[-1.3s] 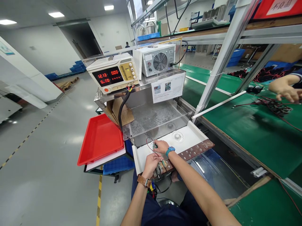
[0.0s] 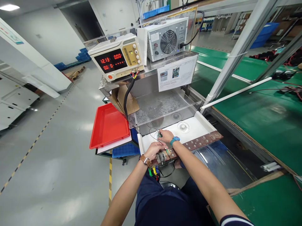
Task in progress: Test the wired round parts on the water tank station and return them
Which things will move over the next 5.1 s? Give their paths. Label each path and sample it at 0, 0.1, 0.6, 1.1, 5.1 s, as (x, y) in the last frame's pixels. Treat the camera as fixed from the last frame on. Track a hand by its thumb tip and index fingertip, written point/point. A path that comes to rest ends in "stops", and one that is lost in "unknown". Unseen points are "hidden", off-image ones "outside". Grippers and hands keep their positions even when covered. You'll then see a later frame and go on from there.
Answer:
left hand: (168, 146)/(166, 145) (168, 146)/(166, 145) (168, 147)/(166, 145) (168, 146)/(166, 145) (180, 143)/(176, 129)
right hand: (158, 138)/(159, 133) (158, 138)/(159, 133) (158, 138)/(160, 133) (158, 138)/(159, 133) (249, 145)/(250, 127)

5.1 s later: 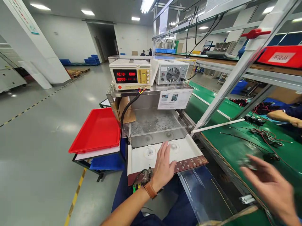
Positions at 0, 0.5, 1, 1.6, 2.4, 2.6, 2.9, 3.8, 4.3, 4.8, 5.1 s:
round stator with red and black wires: (248, 163) (152, 149) stops
left hand: (172, 160)/(170, 146) (130, 168)/(129, 175) (149, 171)/(149, 179) (159, 160)/(156, 161) (157, 161)/(153, 167) (157, 161)/(154, 166) (156, 161)/(154, 167) (160, 161)/(155, 166) stops
right hand: (229, 171)/(230, 154) (151, 152)/(149, 147) (150, 154)/(150, 150) stops

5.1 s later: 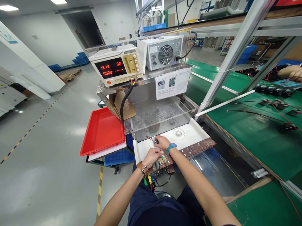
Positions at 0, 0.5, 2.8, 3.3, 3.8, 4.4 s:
round stator with red and black wires: hidden hidden outside (173, 141) (154, 140) (154, 142)
right hand: (155, 144)/(155, 140) (155, 144)/(154, 140) outside (172, 144)/(171, 137) (153, 141)/(154, 139) (152, 144)/(155, 140)

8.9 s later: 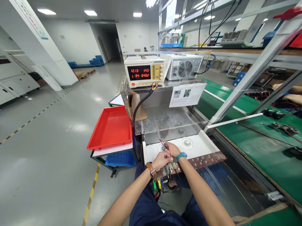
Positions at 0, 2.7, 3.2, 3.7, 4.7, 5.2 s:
right hand: (167, 149)/(165, 146) outside outside outside outside unknown

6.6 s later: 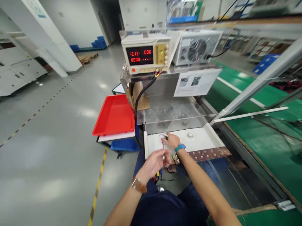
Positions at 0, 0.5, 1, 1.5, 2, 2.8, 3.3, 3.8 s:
round stator with red and black wires: (166, 137) (172, 138) stops
left hand: (166, 152)/(171, 154) (168, 142)/(170, 145) (174, 147)/(172, 146) (176, 152)/(174, 150) stops

